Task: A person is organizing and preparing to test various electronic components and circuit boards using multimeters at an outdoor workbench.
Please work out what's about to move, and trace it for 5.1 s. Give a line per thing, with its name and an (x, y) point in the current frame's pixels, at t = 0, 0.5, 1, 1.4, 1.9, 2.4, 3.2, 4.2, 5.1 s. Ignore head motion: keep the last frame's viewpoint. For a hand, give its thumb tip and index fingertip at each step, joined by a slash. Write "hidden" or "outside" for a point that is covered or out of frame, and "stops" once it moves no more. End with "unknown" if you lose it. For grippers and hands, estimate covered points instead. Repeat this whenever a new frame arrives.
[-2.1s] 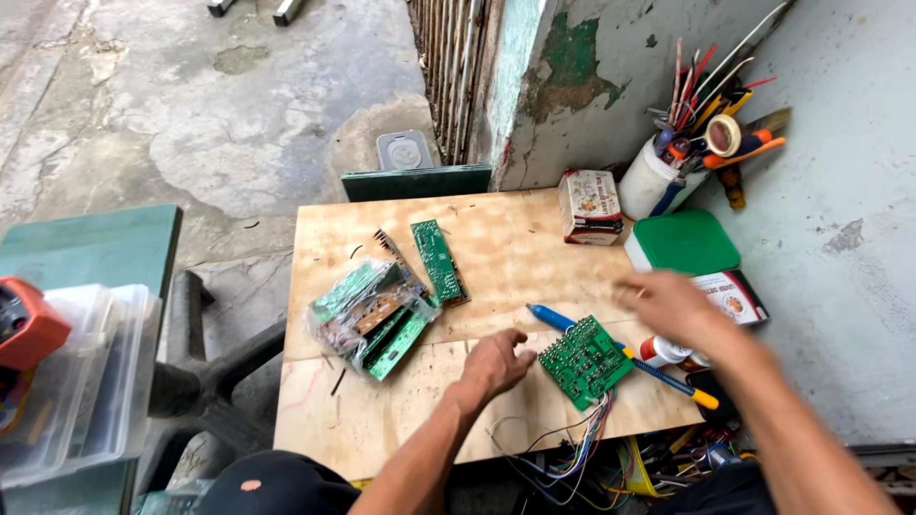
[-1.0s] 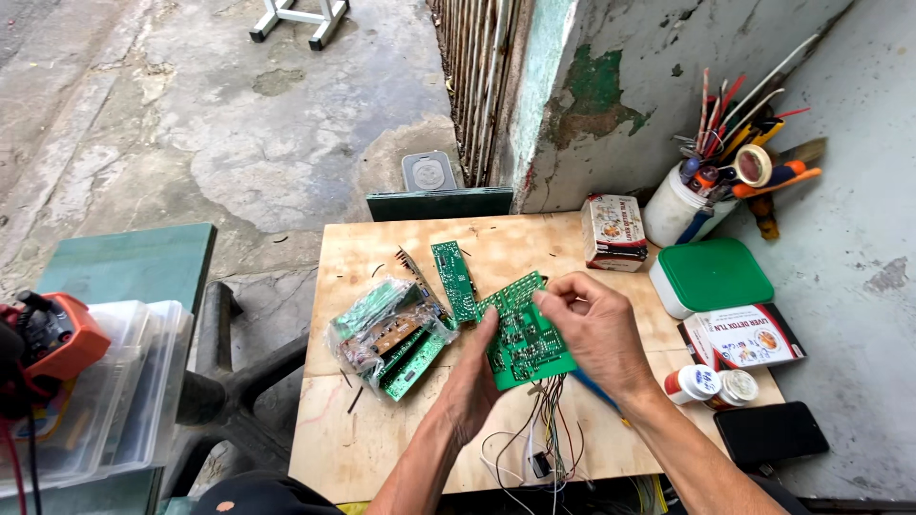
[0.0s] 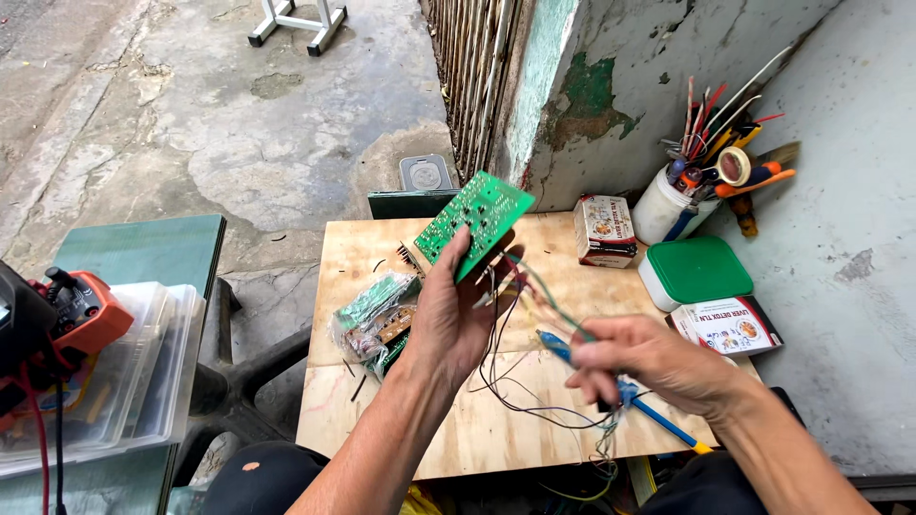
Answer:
square green circuit board with wires: (474, 225) (144, 14) outside (339, 112) (394, 202) (395, 243) (383, 251) stops
black analog multimeter: (20, 329) (20, 329) (20, 329) (20, 329) (20, 329) (20, 329) (20, 329) (104, 215) (532, 221)
left hand: (466, 229)/(486, 235) outside outside (332, 145)/(321, 121) (371, 229)/(379, 189) (400, 270)/(377, 239) outside outside (592, 259)/(545, 198)
right hand: (570, 358)/(571, 375) (549, 455)/(500, 454) (415, 294)/(408, 297) (450, 144)/(426, 130) (462, 216)/(459, 222) (452, 236)/(445, 237) (59, 251)/(87, 287) outside/(117, 61) (617, 214)/(594, 130)

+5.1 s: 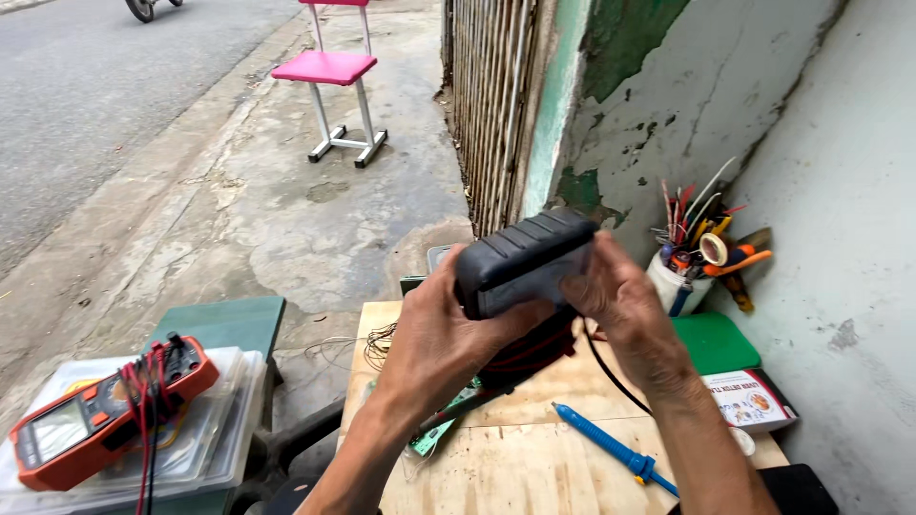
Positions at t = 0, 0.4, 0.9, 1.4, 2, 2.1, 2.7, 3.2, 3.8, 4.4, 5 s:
black analog multimeter: (525, 293) (491, 280) (477, 302) (457, 281) (458, 294) (454, 298) (510, 299) (579, 304) (594, 333) (593, 342) (586, 355)
black smartphone: (790, 486) (790, 486) (790, 486) (790, 486) (790, 486) (790, 486) (790, 486) (790, 486) (780, 502) (767, 473) (761, 473)
left hand: (542, 308)/(516, 272) (523, 301)/(473, 295) (503, 278)/(470, 260) (465, 259)/(446, 248) (461, 267)/(452, 262) (460, 263)/(449, 265) (519, 261)/(520, 258) (588, 291)/(590, 293) (609, 313)/(610, 313) (612, 320)/(609, 319) (602, 333)/(597, 328)
right hand: (565, 281)/(555, 228) (529, 325)/(510, 328) (564, 297)/(554, 297) (524, 383)/(481, 406) (582, 392)/(569, 383) (617, 309)/(605, 317) (569, 319)/(543, 310) (697, 347)/(662, 332) outside (748, 503)/(794, 509) (679, 456)/(710, 430)

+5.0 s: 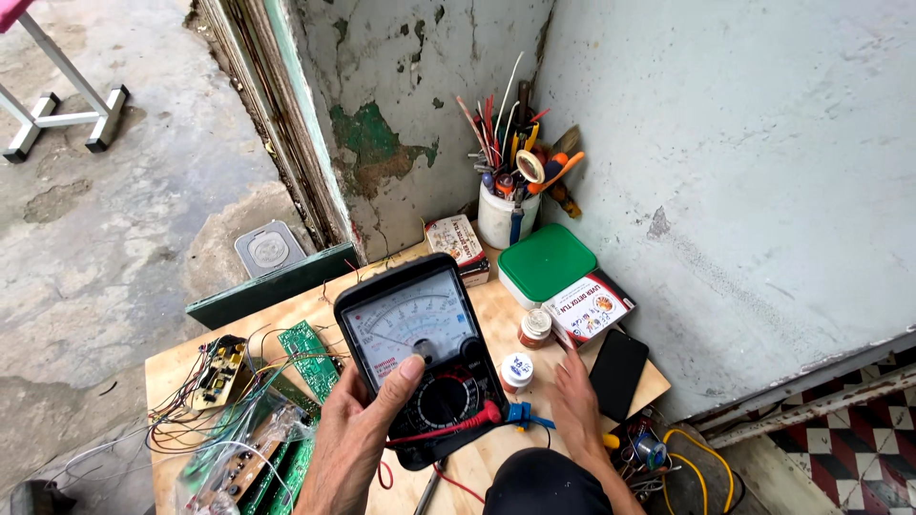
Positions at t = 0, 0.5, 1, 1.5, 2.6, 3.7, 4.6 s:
black analog multimeter: (421, 359) (474, 357) (531, 375) (522, 370) (384, 273) (457, 227) (461, 221)
black smartphone: (617, 375) (604, 368) (599, 365) (607, 361) stops
small worn white and red cardboard box: (458, 249) (458, 249) (458, 249) (458, 249) (450, 250) (367, 323) (367, 323)
left hand: (412, 362)/(414, 340) (474, 363)/(468, 336) (536, 377)/(527, 362) (525, 375)/(517, 354) (387, 273)/(377, 268) (459, 229)/(455, 223) (457, 236)/(453, 231)
right hand: (550, 388)/(570, 348) (592, 382)/(633, 372) (610, 394)/(632, 383) (614, 384)/(636, 374) (439, 288)/(456, 242) (493, 310)/(491, 302) (495, 324)/(491, 316)

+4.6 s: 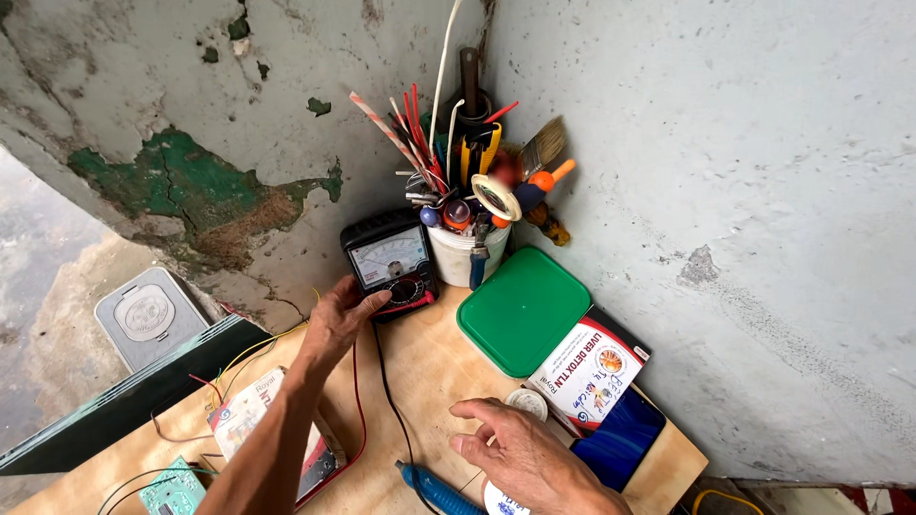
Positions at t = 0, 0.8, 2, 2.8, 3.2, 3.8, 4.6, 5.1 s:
left hand: (386, 292)/(383, 276) (374, 294)/(357, 283) outside outside outside outside unknown
right hand: (454, 443)/(448, 413) (454, 440)/(451, 411) outside outside outside outside outside outside

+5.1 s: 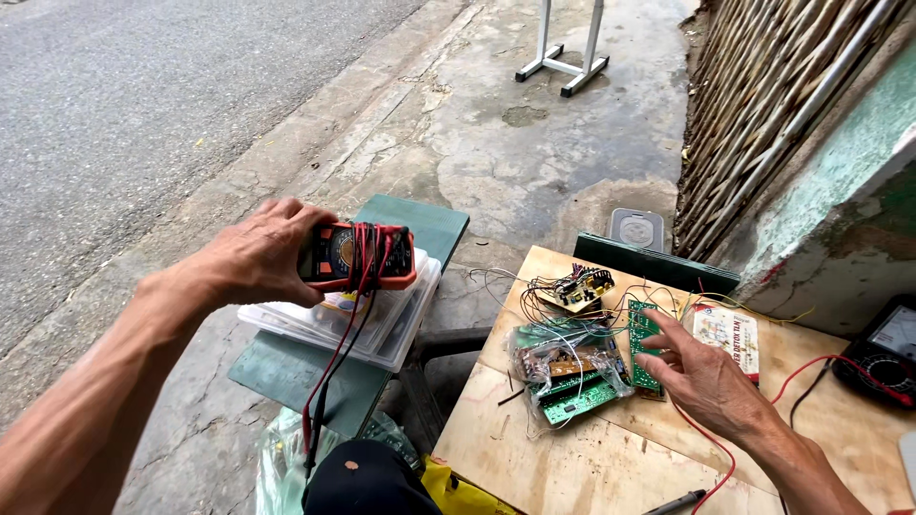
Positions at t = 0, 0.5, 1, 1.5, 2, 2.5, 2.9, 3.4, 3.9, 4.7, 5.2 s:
orange digital multimeter: (343, 257) (666, 325) (737, 350) (693, 322) (661, 270) (650, 272) (671, 293) (821, 303) (907, 311) (910, 313) (905, 323)
left hand: (321, 307)/(336, 224) (664, 300)/(803, 311) (875, 340)/(803, 299) (784, 272)/(716, 271) (700, 223)/(666, 219) (710, 230)/(656, 222) (722, 243)/(674, 239) outside/(844, 220) outside outside/(903, 320) (898, 368)/(884, 323)
right hand: (642, 361)/(639, 315) (696, 367)/(679, 308) (858, 385)/(805, 326) (793, 394)/(768, 399) (780, 473)/(815, 514) (776, 426)/(774, 463) (758, 449)/(769, 488) outside/(909, 337) outside outside outside

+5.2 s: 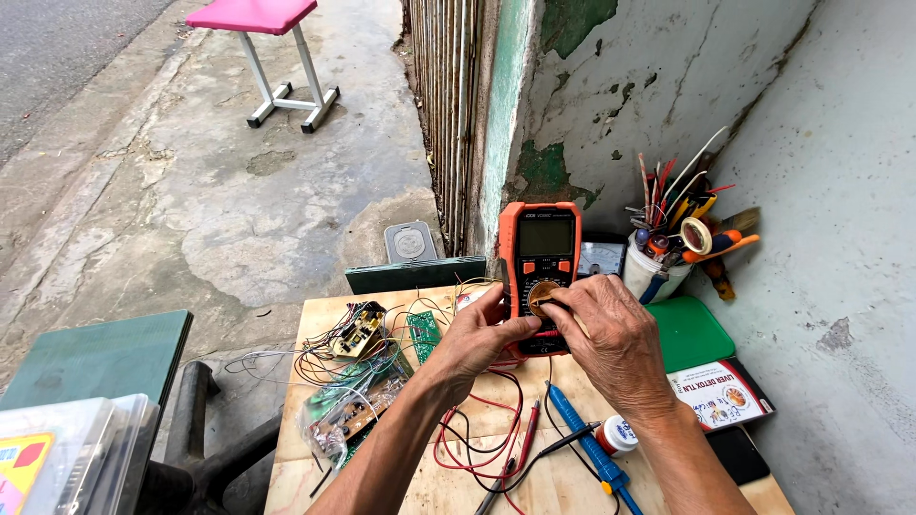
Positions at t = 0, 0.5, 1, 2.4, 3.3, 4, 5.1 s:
orange digital multimeter: (541, 276) (551, 261) (553, 254) (547, 276) stops
left hand: (543, 316)/(533, 281) (565, 305)/(549, 270) (560, 301)/(544, 268) (527, 304)/(533, 291) (522, 368)/(529, 370) (519, 359)/(504, 382) (631, 349)/(644, 373)
right hand: (545, 303)/(553, 298) (559, 280)/(576, 300) (578, 277)/(587, 284) (605, 321)/(607, 309) (558, 357)/(560, 375) (638, 295)/(618, 304) (653, 292)/(629, 309)

